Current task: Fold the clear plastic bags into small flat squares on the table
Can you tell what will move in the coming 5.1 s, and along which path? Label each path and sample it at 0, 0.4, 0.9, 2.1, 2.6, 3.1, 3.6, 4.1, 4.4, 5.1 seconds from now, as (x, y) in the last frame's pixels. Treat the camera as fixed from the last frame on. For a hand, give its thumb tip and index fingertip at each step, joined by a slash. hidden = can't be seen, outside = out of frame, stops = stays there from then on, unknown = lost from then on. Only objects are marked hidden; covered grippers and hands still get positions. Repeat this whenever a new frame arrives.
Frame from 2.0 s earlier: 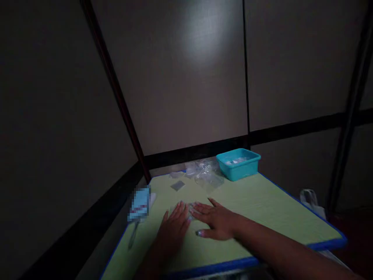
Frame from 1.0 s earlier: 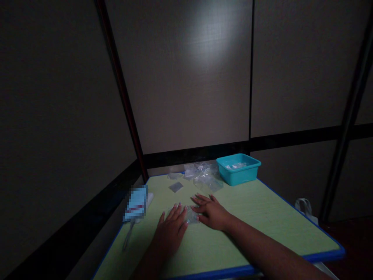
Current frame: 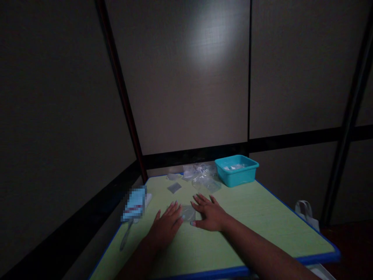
small folded clear plastic bag: (187, 213) (186, 213) (186, 213) (187, 212) (191, 206) (192, 211) (201, 215) (198, 216) stops
left hand: (182, 219)/(183, 207) (177, 215)/(176, 202) unknown

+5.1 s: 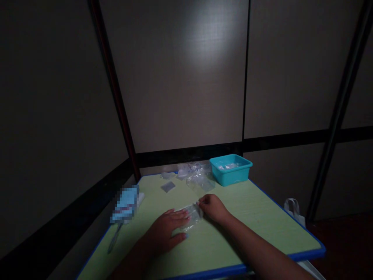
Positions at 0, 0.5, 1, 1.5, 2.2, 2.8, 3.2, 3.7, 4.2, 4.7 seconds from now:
small folded clear plastic bag: (191, 216) (192, 216) (192, 214) (188, 216) (186, 215) (186, 215) (187, 213) (182, 216) (179, 214) (179, 216)
left hand: (185, 238)/(192, 219) (186, 239)/(192, 216) (185, 237)/(192, 218) (185, 238)/(192, 220) (186, 238)/(193, 221) (184, 232)/(191, 218) (182, 232)/(188, 221) (182, 231)/(186, 226) (176, 209)/(177, 203) (175, 208)/(176, 203)
right hand: (199, 203)/(200, 204) (202, 206)/(204, 207) (199, 202)/(202, 206) (189, 204)/(192, 208) (190, 228)/(184, 202) (195, 221)/(184, 201) (197, 219)/(186, 198) (189, 222)/(179, 203) (191, 225)/(176, 207) (187, 226)/(176, 207)

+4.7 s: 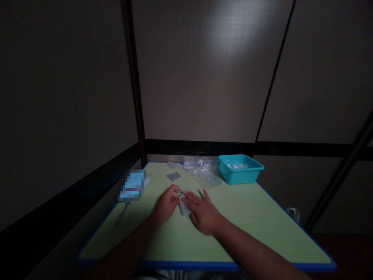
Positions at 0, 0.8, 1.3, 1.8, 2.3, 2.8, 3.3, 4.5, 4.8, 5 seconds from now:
left hand: (180, 197)/(182, 192) (183, 205)/(183, 202) (183, 211)/(180, 203) (184, 214)/(179, 203) (184, 214)/(179, 202) (185, 215)/(179, 202) (185, 216)/(179, 200) (179, 199)/(178, 196) (183, 214)/(180, 204) (183, 215)/(179, 203)

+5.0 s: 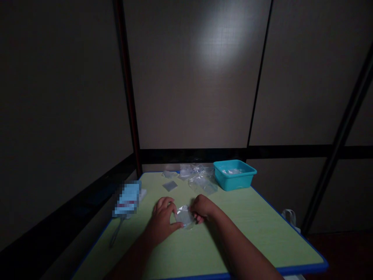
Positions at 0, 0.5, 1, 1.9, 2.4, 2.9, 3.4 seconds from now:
small folded clear plastic bag: (185, 217) (186, 218) (184, 219) (181, 199) (183, 201) (182, 202) (225, 162)
left hand: (180, 226)/(176, 214) (181, 227)/(177, 215) (183, 203)/(185, 204) (178, 192)/(177, 194) (178, 193)/(179, 197) (177, 193)/(178, 196) (182, 201)/(182, 194)
right hand: (190, 211)/(193, 215) (187, 211)/(190, 212) (184, 210)/(188, 206) (188, 192)/(192, 195) (188, 192)/(190, 193) (187, 194)/(190, 197) (228, 157)/(232, 160)

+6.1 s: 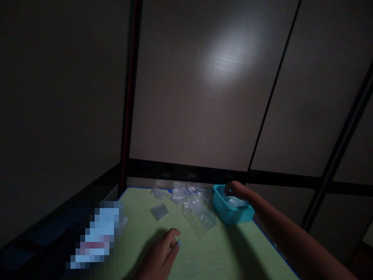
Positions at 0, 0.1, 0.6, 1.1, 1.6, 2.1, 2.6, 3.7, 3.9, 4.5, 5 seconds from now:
large crumpled clear plastic bag: (196, 204) (196, 204) (196, 204) (196, 204) (196, 204) (195, 205) (191, 208) (179, 269) (178, 275) (181, 266) (184, 262)
left hand: (178, 242)/(182, 239) (178, 241)/(182, 238) (178, 241)/(181, 237) (178, 240)/(182, 238) (176, 239)/(180, 240) (177, 236)/(177, 242) (175, 232)/(175, 238) (167, 225)/(169, 224) (174, 243)/(175, 229) (170, 233)/(165, 238) (172, 239)/(169, 231)
right hand: (229, 195)/(227, 194) (230, 191)/(228, 190) (229, 200)/(225, 200) (227, 200)/(224, 201) (227, 189)/(218, 189) (194, 228)/(198, 214) (194, 219)/(195, 220) (188, 240)/(193, 240) (187, 237)/(189, 242) (197, 216)/(194, 229) (202, 212)/(198, 221)

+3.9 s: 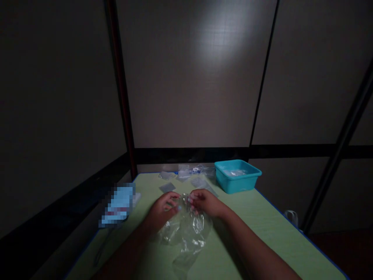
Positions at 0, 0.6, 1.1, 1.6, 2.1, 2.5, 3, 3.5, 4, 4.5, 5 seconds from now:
large crumpled clear plastic bag: (184, 229) (187, 224) (189, 221) (190, 225) (189, 223) (189, 220) (191, 223) (188, 226) (188, 231) (182, 231) (186, 234)
left hand: (178, 205)/(179, 197) (174, 200)/(172, 205) (176, 204)/(174, 199) (178, 209)/(177, 196) (177, 200)/(177, 198) (176, 202)/(173, 205) (177, 214)/(176, 202) (170, 205)/(172, 209) (177, 222)/(173, 215) (167, 198)/(165, 203) (186, 225)/(188, 201)
right hand: (188, 201)/(192, 206) (196, 185)/(195, 197) (201, 181)/(199, 190) (201, 182)/(193, 191) (200, 182)/(192, 190) (204, 181)/(198, 190) (203, 188)/(204, 200) (205, 192)/(207, 190) (193, 217)/(191, 194) (189, 233)/(182, 198) (179, 222)/(178, 199)

